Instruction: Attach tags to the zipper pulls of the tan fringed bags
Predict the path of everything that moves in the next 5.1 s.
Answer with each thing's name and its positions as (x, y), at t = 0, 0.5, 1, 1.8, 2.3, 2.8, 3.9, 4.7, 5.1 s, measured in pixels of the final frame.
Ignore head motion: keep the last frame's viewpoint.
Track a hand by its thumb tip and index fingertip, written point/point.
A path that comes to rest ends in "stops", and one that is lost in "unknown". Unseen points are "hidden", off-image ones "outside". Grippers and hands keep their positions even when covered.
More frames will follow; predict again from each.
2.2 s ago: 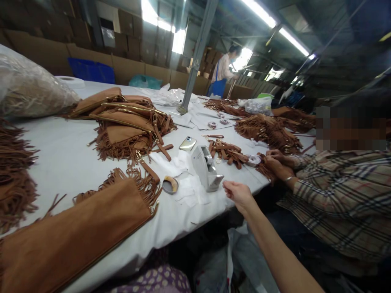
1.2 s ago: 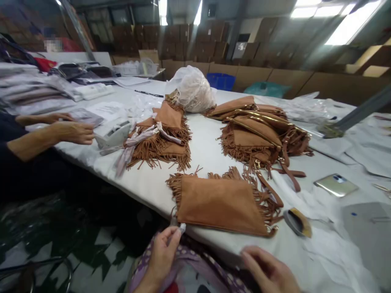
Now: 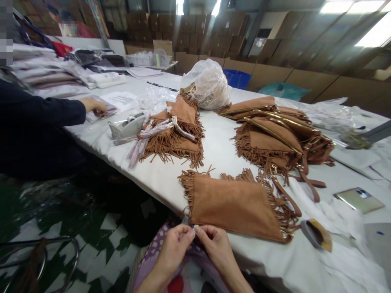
tan fringed bag: (232, 206) (234, 209) (241, 204) (238, 207) (224, 208) (232, 198) hidden (249, 166) (249, 166)
white tissue paper bunch: (348, 265) (348, 265) (348, 265) (348, 265) (348, 265) (348, 265) (348, 265) (348, 265) (359, 278)
left hand: (195, 228)/(194, 237) (196, 227)/(194, 241) (201, 224)/(200, 242) (192, 231)/(188, 217) unknown
right hand: (196, 225)/(195, 239) (210, 233)/(208, 235) (207, 222)/(204, 207) (199, 224)/(203, 212) (199, 227)/(202, 213) (248, 232)/(257, 216) outside outside outside

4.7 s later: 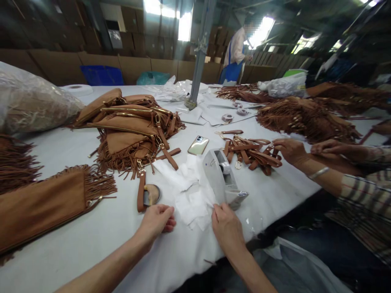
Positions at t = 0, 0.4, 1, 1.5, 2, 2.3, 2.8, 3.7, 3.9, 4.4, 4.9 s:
white tissue paper bunch: (192, 208) (194, 208) (191, 208) (179, 218) (171, 221) (170, 223) (171, 219) (160, 225) (161, 224) stops
folded white paper piece: hidden hidden hidden hidden (204, 181) (204, 181) (203, 198) (194, 202) (193, 204) stops
left hand: (176, 207)/(176, 215) (188, 207)/(184, 209) (193, 209)/(190, 207) (180, 206)/(181, 209) (174, 206)/(173, 207) (172, 207)/(173, 208) (172, 207)/(174, 209) (162, 216)/(164, 215) stops
right hand: (217, 208)/(213, 211) (207, 202)/(205, 209) (193, 211)/(192, 217) (186, 210)/(188, 220) (208, 190)/(211, 189) (212, 181)/(210, 187) (208, 190)/(210, 197) (203, 200)/(205, 195) (201, 202)/(202, 196) (208, 191)/(207, 189) (210, 191)/(211, 192)

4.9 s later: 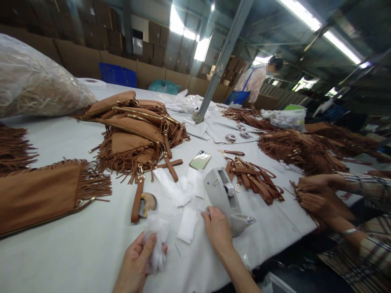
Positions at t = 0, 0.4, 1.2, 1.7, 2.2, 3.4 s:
white tissue paper bunch: (156, 241) (157, 241) (156, 258) outside outside outside
left hand: (158, 234)/(159, 232) (158, 234)/(159, 232) (159, 251)/(158, 253) outside outside outside
right hand: (207, 213)/(207, 213) (202, 195)/(200, 195) (157, 246)/(158, 259) outside outside outside

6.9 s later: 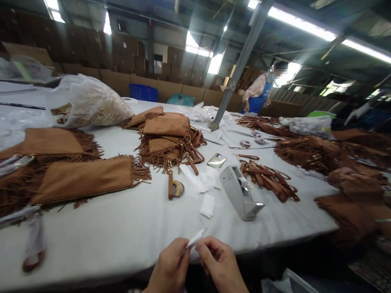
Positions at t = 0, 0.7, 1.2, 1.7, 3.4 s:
white tissue paper bunch: (194, 240) (192, 246) (191, 251) (186, 261) (204, 270)
left hand: (188, 248)/(193, 248) (187, 253)/(193, 256) (190, 249)/(191, 239) (188, 246)/(183, 260) (207, 259)/(204, 247)
right hand: (197, 243)/(196, 254) (193, 243)/(193, 249) (191, 244)/(193, 260) (187, 260)/(186, 270) (213, 279)/(198, 255)

